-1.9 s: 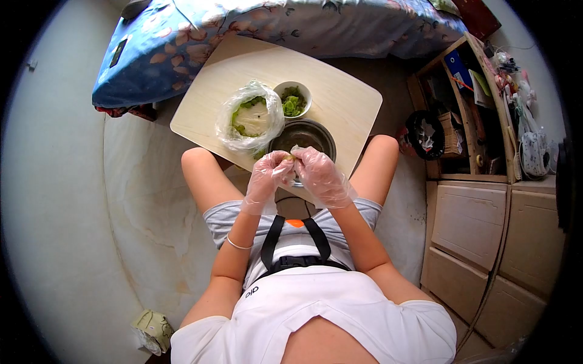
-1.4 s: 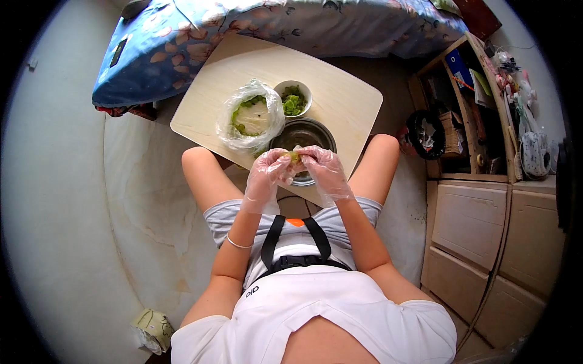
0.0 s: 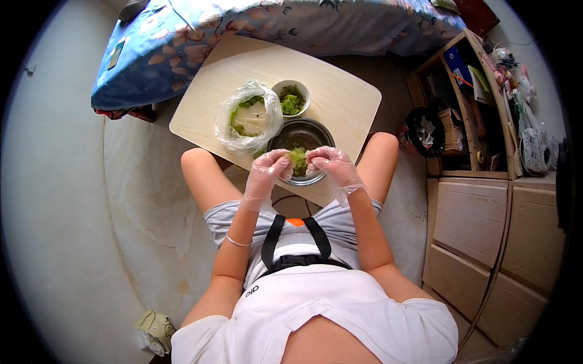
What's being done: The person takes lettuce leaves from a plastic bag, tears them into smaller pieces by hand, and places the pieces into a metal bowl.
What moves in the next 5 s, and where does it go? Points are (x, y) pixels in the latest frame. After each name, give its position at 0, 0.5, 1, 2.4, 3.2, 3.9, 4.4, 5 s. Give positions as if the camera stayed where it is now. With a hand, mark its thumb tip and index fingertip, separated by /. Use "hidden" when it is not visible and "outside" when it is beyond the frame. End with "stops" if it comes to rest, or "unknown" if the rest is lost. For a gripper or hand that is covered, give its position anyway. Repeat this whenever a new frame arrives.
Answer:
left hand: (286, 159)/(290, 156) (288, 166)/(287, 166) (296, 169)/(293, 167) (285, 149)/(285, 140) (295, 159)/(295, 150) (294, 160)/(295, 152) (288, 157)/(285, 150) (283, 154)/(282, 146)
right hand: (314, 160)/(308, 157) (321, 140)/(315, 136) (291, 93)/(285, 84) (298, 155)/(296, 139) (303, 158)/(300, 143) (300, 160)/(299, 147) (300, 162)/(296, 147) (303, 158)/(297, 144)

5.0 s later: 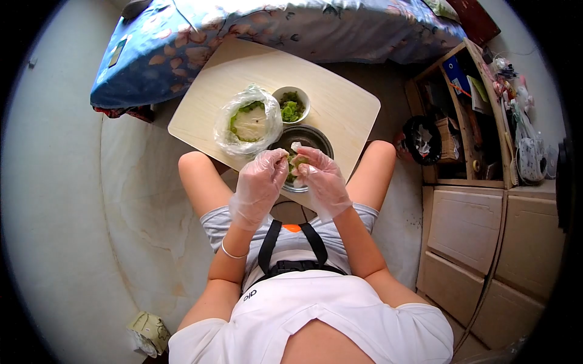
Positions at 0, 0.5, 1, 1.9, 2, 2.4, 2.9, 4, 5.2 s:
left hand: (283, 162)/(283, 154) (294, 166)/(292, 158) (298, 169)/(296, 162) (288, 164)/(294, 164) (288, 164)/(294, 164) (287, 164)/(286, 157) (295, 170)/(296, 164) (295, 169)/(295, 171) (299, 170)/(298, 163)

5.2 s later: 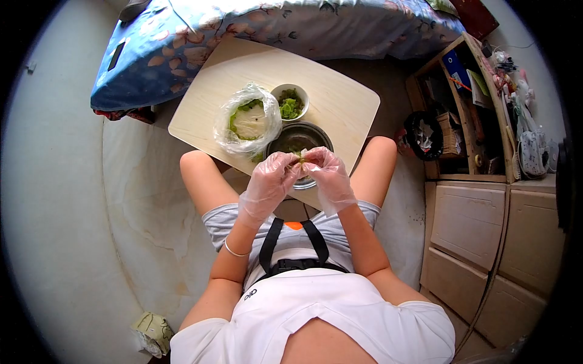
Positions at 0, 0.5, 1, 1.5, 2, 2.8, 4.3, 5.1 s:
small pale lettuce piece: (301, 160) (302, 164) (301, 163) (312, 166) (309, 169) (297, 158) (295, 169) (295, 166)
left hand: (298, 167)/(296, 159) (295, 169)/(296, 163) (292, 167)/(295, 165) (283, 104)/(283, 101) (283, 98)/(285, 94) (295, 165)/(293, 155) (290, 166)/(294, 166) (286, 161)/(290, 166)
right hand: (305, 165)/(304, 157) (304, 169)/(303, 161) (309, 167)/(302, 157) (317, 164)/(310, 158) (313, 167)/(307, 161) (301, 160)/(298, 155) (301, 167)/(297, 162) (299, 160)/(293, 156)

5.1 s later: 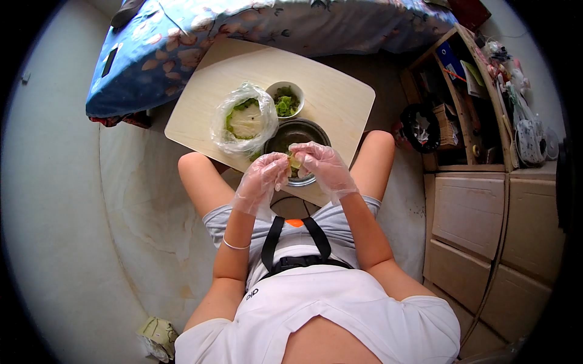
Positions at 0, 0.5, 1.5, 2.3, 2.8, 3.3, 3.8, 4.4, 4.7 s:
small pale lettuce piece: (293, 163) (295, 166) (278, 98) (290, 136) (286, 150) (284, 151) hidden hidden hidden
left hand: (284, 158)/(289, 162) (287, 163)/(293, 163) (271, 101)/(273, 98) (284, 136)/(287, 135) (280, 152)/(283, 149) (278, 153)/(281, 151) (285, 156)/(286, 154) (310, 152)/(309, 153) (316, 153)/(314, 156)
right hand: (297, 156)/(291, 153) (300, 158)/(294, 154) (320, 150)/(315, 142) (314, 145)/(314, 146) (308, 152)/(308, 152) (317, 141)/(313, 139) (318, 139)/(313, 136) (327, 136)/(321, 128) (332, 137)/(326, 131)

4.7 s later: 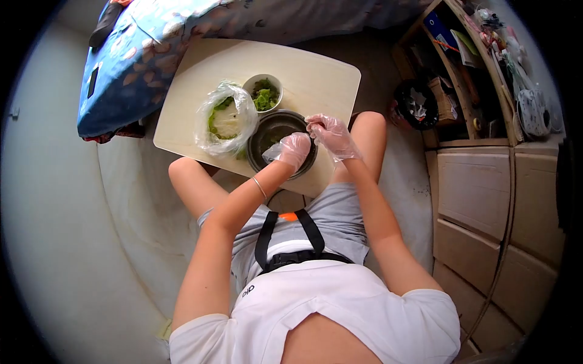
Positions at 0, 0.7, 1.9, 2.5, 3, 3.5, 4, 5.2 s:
small green lettuce leaf: hidden hidden hidden hidden hidden hidden (247, 149) (263, 159)
left hand: (303, 144)/(302, 146) (305, 147)/(302, 151) (248, 80)/(250, 78) (222, 87)/(226, 81) (209, 130)/(210, 130) (217, 126)/(215, 124) (255, 157)/(246, 140) (262, 164)/(259, 159)
right hand: (313, 126)/(307, 121) (322, 126)/(316, 121) (299, 146)/(293, 143) (294, 153)/(290, 151) (285, 167)/(285, 165) (285, 165)/(284, 163) (255, 158)/(249, 142) (268, 162)/(262, 152)

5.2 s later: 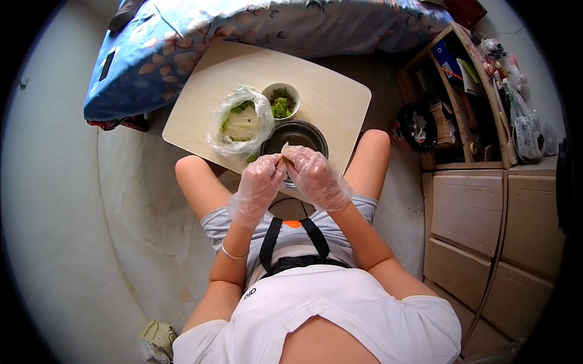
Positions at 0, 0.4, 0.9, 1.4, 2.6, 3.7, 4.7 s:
left hand: (283, 165)/(281, 160) (280, 162)/(279, 158) (273, 161)/(274, 158) (285, 164)/(282, 159) (281, 160)/(287, 157) (288, 165)/(287, 156) (287, 162)/(293, 162)
right hand: (290, 164)/(286, 154) (288, 166)/(287, 154) (302, 160)/(291, 149) (292, 166)/(291, 158) (304, 161)/(299, 153) (298, 161)/(297, 157) (297, 164)/(292, 156)

